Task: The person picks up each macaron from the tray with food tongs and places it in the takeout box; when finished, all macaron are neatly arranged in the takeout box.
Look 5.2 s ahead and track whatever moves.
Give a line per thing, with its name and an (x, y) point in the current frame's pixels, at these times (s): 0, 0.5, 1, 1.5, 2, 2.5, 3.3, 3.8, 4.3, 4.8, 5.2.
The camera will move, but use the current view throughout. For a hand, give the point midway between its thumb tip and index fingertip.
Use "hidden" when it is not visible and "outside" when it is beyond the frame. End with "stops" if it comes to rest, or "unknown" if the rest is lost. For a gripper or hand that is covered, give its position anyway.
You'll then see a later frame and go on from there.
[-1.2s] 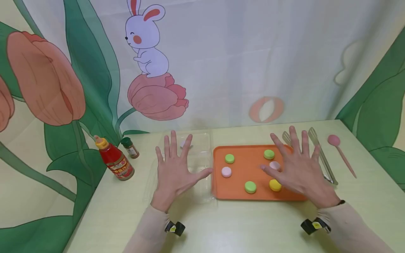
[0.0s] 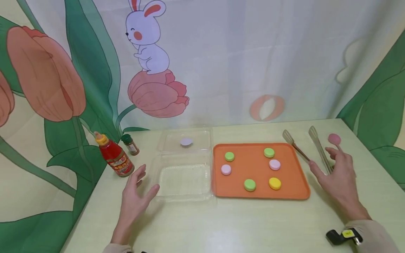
metal food tongs: (313, 155) (313, 154) (312, 154) (312, 152) (302, 150) (294, 156) (294, 160) (296, 161) (296, 160) (293, 154) (272, 147)
green macaron: (269, 153) (269, 153) (269, 153) (269, 153) (269, 153) (269, 153) (269, 153) (272, 150) (273, 147) (271, 140) (249, 134)
left hand: (156, 170) (163, 173) (165, 174) unknown
right hand: (311, 153) (308, 157) (306, 154) (306, 155) (298, 157) (293, 164) (295, 165) (297, 170) (297, 169) (294, 164) (276, 157)

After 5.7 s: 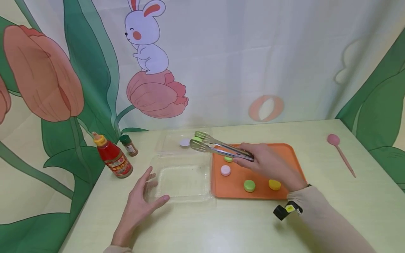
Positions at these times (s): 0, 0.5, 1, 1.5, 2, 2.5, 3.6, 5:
metal food tongs: (221, 148) (193, 158) (188, 168) (187, 171) (186, 169) (189, 158) (228, 145) (290, 162)
green macaron: (197, 140) (171, 154) (169, 167) (169, 171) (169, 175) stops
right hand: (232, 158) (209, 166) (201, 171) (199, 173) (199, 172) (204, 165) (239, 155) (293, 170)

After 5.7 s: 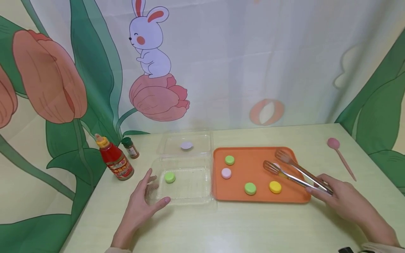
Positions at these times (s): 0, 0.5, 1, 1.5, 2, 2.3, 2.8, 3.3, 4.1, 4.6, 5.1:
metal food tongs: (298, 174) (300, 178) (300, 178) (301, 176) (295, 170) (282, 161) (246, 157) (212, 163) (202, 171) stops
pink macaron: (275, 168) (275, 168) (275, 166) (278, 162) (271, 156) (257, 149) (222, 148) (190, 159) (183, 170) (184, 173) (184, 174)
right hand: (302, 183) (302, 187) (302, 187) (302, 184) (298, 179) (289, 173) (258, 168) (226, 170) (214, 174) stops

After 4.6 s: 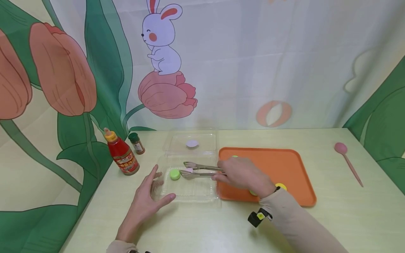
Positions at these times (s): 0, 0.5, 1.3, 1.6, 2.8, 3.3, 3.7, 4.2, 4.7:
metal food tongs: (206, 171) (207, 171) (220, 160) (241, 154) (307, 191) (311, 200) (312, 200) (312, 200) (307, 190)
yellow macaron: (281, 187) (281, 187) (281, 187) (281, 187) (281, 187) (281, 187) (283, 187) (284, 185) (278, 175)
right hand: (218, 175) (218, 174) (234, 171) (254, 168) (313, 203) (317, 210) (318, 210) (318, 210) (314, 199)

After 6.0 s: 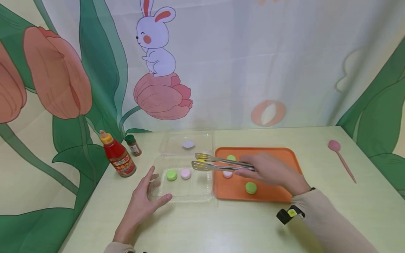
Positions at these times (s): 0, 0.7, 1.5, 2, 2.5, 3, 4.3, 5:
metal food tongs: (223, 164) (217, 168) (216, 169) (218, 163) (237, 149) (259, 153) (252, 176) (253, 178)
yellow macaron: (201, 162) (200, 170) (200, 174) stops
right hand: (237, 170) (229, 171) (227, 171) (230, 170) (251, 160) (269, 166) (260, 182) (261, 184)

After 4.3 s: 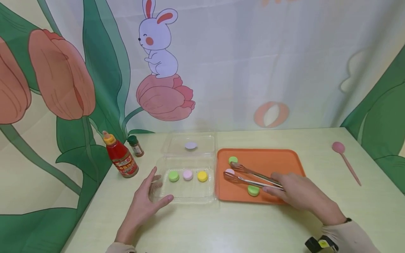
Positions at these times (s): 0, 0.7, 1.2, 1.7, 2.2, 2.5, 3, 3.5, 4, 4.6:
metal food tongs: (254, 178) (255, 179) (257, 174) (246, 162) (206, 174) (197, 180) (192, 186) (192, 186) (201, 169) (240, 154)
pink macaron: (230, 173) (231, 172) (232, 164) (220, 153) (182, 170) (173, 179) (170, 186) (171, 188) stops
right hand: (262, 184) (264, 185) (267, 181) (260, 172) (224, 179) (215, 183) (206, 187) (205, 188) (217, 177) (254, 170)

